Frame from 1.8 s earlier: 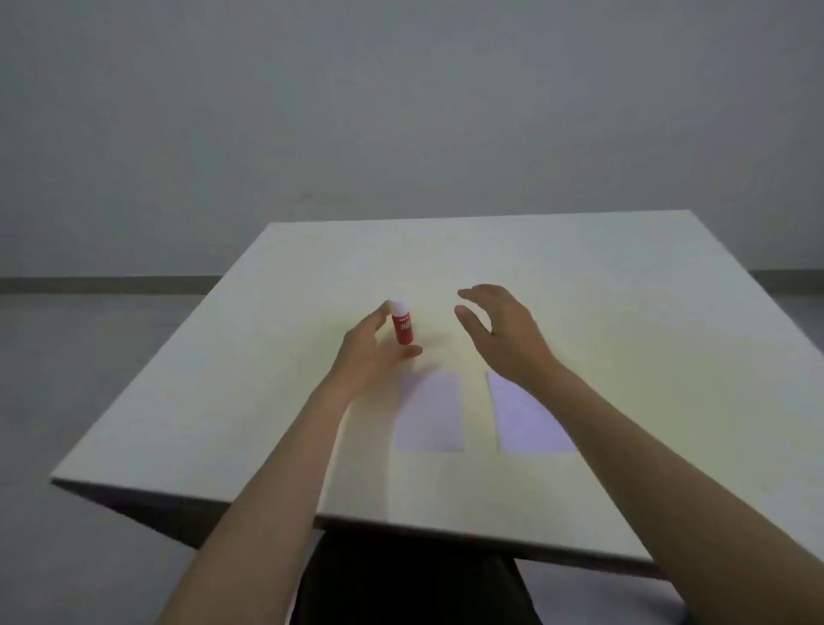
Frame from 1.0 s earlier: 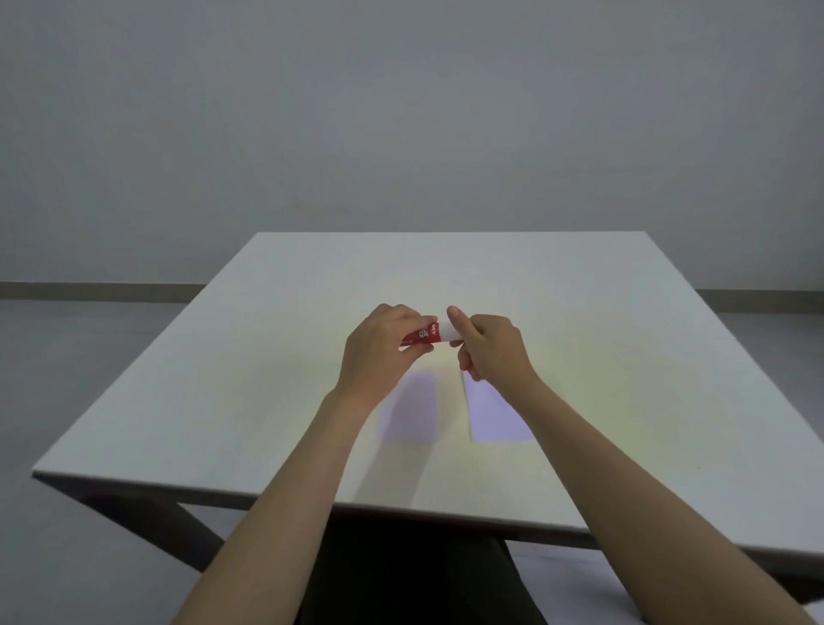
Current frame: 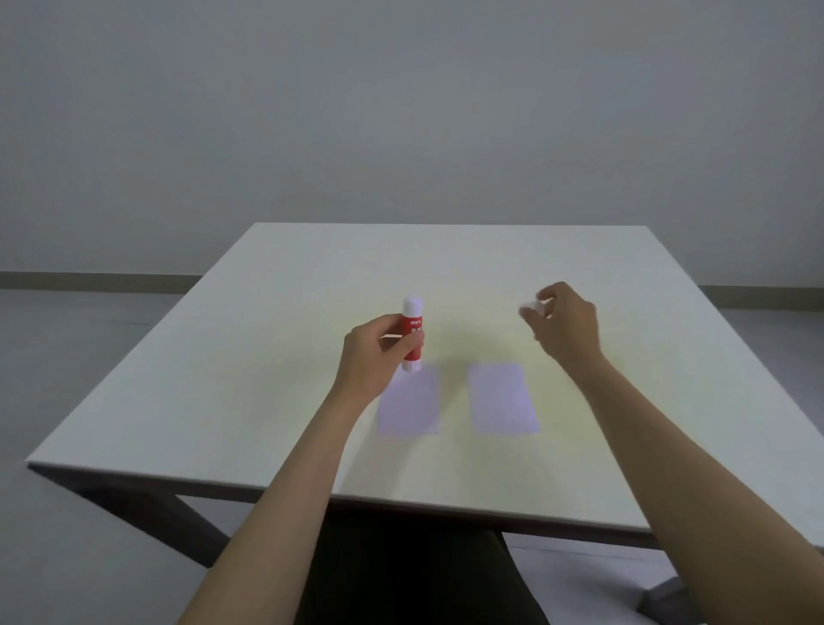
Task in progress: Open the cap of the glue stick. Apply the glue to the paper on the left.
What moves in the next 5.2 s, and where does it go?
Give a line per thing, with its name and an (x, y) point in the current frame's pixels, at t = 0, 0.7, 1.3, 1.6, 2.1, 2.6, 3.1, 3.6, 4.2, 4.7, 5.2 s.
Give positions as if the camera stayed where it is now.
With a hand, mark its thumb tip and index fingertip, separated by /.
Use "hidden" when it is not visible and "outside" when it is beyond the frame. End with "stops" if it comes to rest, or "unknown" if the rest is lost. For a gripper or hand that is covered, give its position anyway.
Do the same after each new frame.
red and white glue stick: (412, 335) (414, 334) (414, 333) (412, 332) (450, 307) (423, 354) (411, 385) (438, 373) (456, 394) (431, 354) (425, 360)
small white glue stick cap: (534, 308) (557, 336) stops
left hand: (417, 333)/(420, 332) (415, 321)/(420, 322) (416, 322)/(422, 316) (413, 322)/(421, 319) (394, 389)/(383, 342) (390, 422)/(390, 359) stops
right hand: (528, 306)/(538, 301) (420, 368)/(431, 344) (440, 327)/(431, 347) (441, 327)/(420, 362) (474, 308)/(469, 322) (418, 339)/(425, 345) (406, 376)/(405, 383) (437, 366)/(432, 372) (455, 385)/(450, 393) (428, 348)/(428, 351) (422, 350)/(422, 356)

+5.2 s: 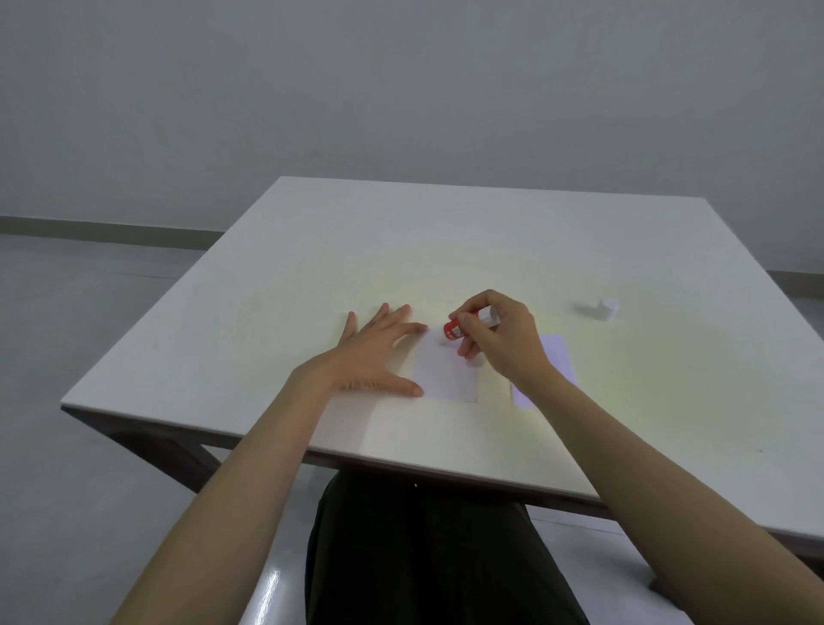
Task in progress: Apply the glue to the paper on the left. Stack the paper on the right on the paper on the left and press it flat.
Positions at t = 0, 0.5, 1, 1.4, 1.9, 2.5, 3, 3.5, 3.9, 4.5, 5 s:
red and white glue stick: (466, 326) (505, 339) (528, 326) (496, 330) (455, 305) (389, 278) stops
pale lavender paper sheet: (445, 365) (445, 365) (445, 365) (445, 365) (445, 365) (445, 365) (445, 365) (445, 362) (451, 369) (507, 303) (534, 297)
left hand: (421, 392)/(424, 325) (421, 391)/(425, 325) (424, 384)/(434, 330) (485, 340)/(482, 321) (451, 301)/(447, 301) (386, 276)/(390, 288) (390, 274)/(391, 273) (363, 289)/(314, 261) (378, 306)/(348, 284) (475, 313)/(481, 331) (497, 309)/(500, 314)
right hand: (462, 315)/(462, 321) (503, 330)/(497, 335) (541, 315)/(537, 317) (503, 321)/(498, 327) (507, 334)/(510, 318) (511, 355)/(536, 316) (440, 373)/(444, 343) (439, 439)/(438, 433) (437, 429)/(432, 436) (555, 301)/(547, 299) (576, 329)/(569, 335)

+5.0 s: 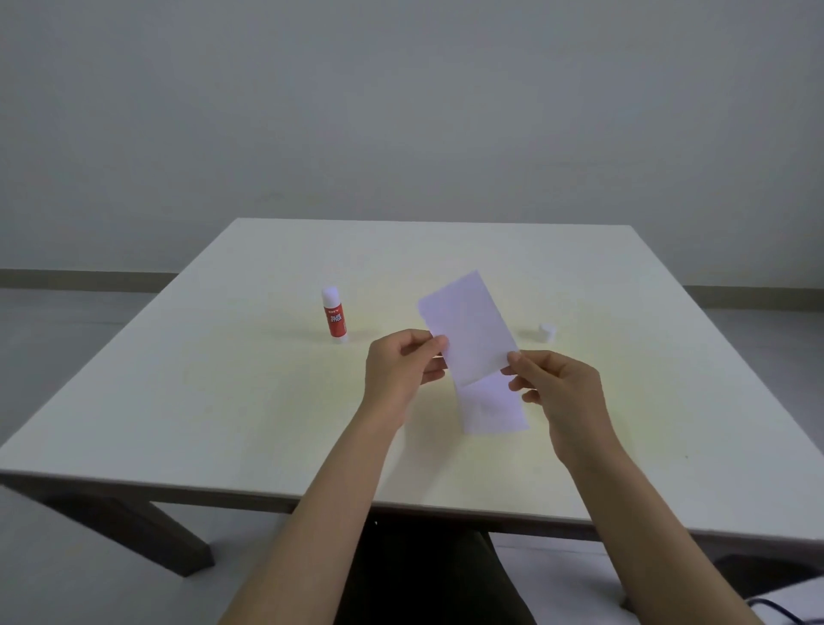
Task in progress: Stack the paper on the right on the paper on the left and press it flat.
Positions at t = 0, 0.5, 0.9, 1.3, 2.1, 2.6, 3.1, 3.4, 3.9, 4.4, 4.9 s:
pale lavender paper sheet: (469, 327) (504, 359) (493, 381) (496, 385) stops
left hand: (441, 339)/(443, 344) (472, 359)/(471, 363) (463, 381)/(453, 386) (464, 387)/(455, 393) (465, 392)/(451, 379) (480, 415)/(471, 364) (481, 418)/(467, 358) (480, 418)/(467, 357) (476, 420)/(464, 356) (476, 424)/(464, 356) (476, 425)/(458, 354)
right hand: (511, 355)/(505, 360) (532, 353)/(525, 356) (511, 377)/(516, 386) (515, 387)/(520, 395) (523, 393)/(528, 392) (521, 392)/(517, 383) (493, 397)/(490, 361) (496, 414)/(497, 386) (501, 395)/(501, 359) (514, 436)/(503, 426) (476, 401)/(456, 371)

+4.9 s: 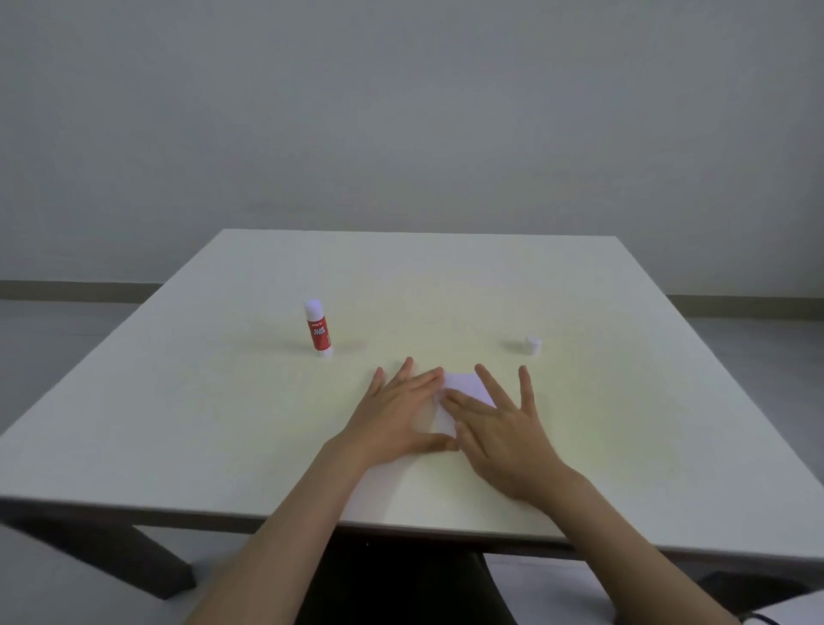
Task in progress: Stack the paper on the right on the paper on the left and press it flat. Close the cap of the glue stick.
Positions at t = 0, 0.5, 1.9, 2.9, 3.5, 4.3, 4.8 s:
left hand: (460, 440)/(442, 367) (459, 442)/(441, 367) (455, 453)/(447, 377) (455, 453)/(440, 374) (447, 449)/(432, 370) (398, 395)/(390, 356) (332, 326)/(330, 328)
right hand: (459, 416)/(439, 385) (485, 401)/(461, 372) (527, 436)/(490, 408) (487, 428)/(450, 404) (498, 417)/(470, 388) (456, 411)/(436, 388) (471, 395)/(457, 367)

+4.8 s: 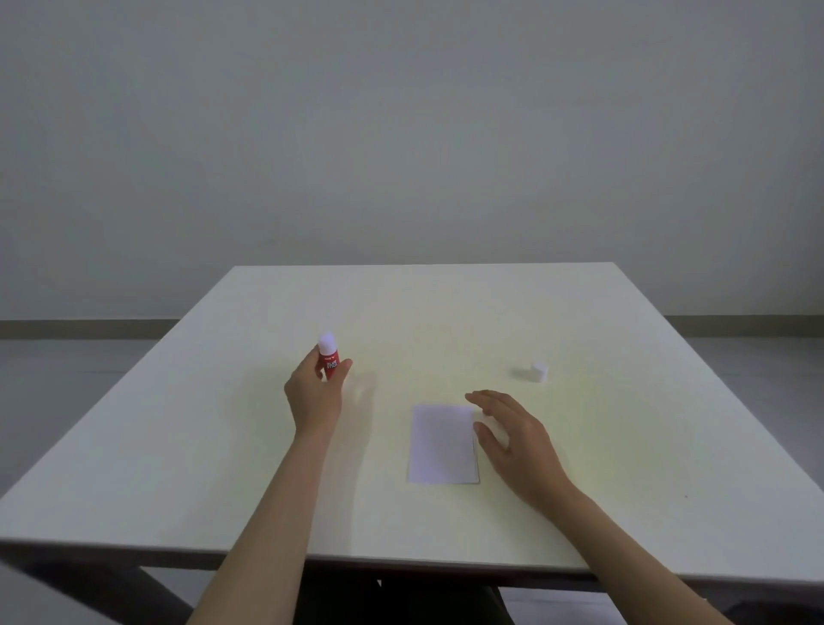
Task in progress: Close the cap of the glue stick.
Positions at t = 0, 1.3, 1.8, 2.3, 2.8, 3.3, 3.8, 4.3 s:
red and white glue stick: (330, 358) (439, 374) (433, 381) (400, 371) (401, 375) (405, 378) (413, 379) (419, 379)
small white glue stick cap: (538, 372) (538, 372) (538, 372) (504, 368) (467, 364) (446, 366) (443, 370) (443, 374)
left hand: (343, 359)/(342, 361) (440, 371)/(452, 354) (434, 373)/(442, 355) (414, 369)/(403, 360) (420, 380)/(417, 368) (423, 387)/(422, 368) (429, 383)/(429, 367) (435, 386)/(430, 370)
right hand: (482, 424)/(467, 396) (443, 407)/(438, 409) (434, 416)/(432, 435) (488, 373)/(504, 329) (462, 372)/(464, 354) (442, 373)/(440, 357) (439, 360)/(441, 349) (436, 360)/(454, 380)

